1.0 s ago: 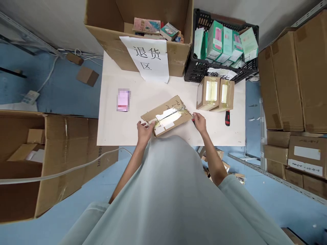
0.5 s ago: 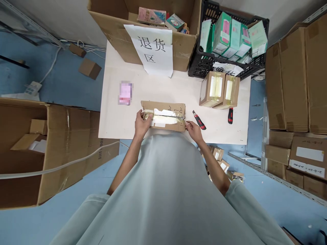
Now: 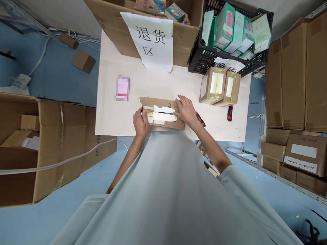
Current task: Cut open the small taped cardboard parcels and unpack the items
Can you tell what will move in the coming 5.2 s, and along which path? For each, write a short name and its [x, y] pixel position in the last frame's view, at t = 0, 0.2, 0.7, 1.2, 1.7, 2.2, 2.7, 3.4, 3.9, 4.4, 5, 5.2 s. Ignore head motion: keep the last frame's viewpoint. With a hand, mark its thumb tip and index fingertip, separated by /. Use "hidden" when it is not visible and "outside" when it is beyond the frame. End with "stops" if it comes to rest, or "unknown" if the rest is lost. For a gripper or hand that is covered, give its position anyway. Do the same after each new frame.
small taped cardboard parcel with white label: [162, 114] [162, 114] [163, 114] [163, 113] [164, 112] [164, 113] [164, 109] [171, 99] [171, 100] [171, 101] stops
translucent plastic wrapping sheet: hidden hidden hidden hidden hidden [158, 108] [158, 108] [162, 110] [170, 121] [169, 122] [166, 120] [166, 120]
left hand: [144, 111]/[143, 107] [143, 111]/[143, 107] [150, 110]/[143, 106] [150, 110]/[145, 108] [144, 110]/[145, 109] [144, 111]/[146, 111] [158, 114]/[158, 110] [164, 120]/[167, 120] [164, 127]/[165, 122] [163, 116]/[160, 104] [153, 114]/[160, 104] [158, 116]/[159, 103]
right hand: [174, 112]/[174, 99] [175, 112]/[170, 101] [177, 103]/[171, 102] [177, 106]/[172, 105] [147, 111]/[143, 101] [144, 97]/[149, 95] [175, 93]/[177, 85] [188, 78]/[192, 79] [190, 89]/[191, 87] [190, 96]/[189, 96] [175, 110]/[175, 113] [173, 117]/[173, 117]

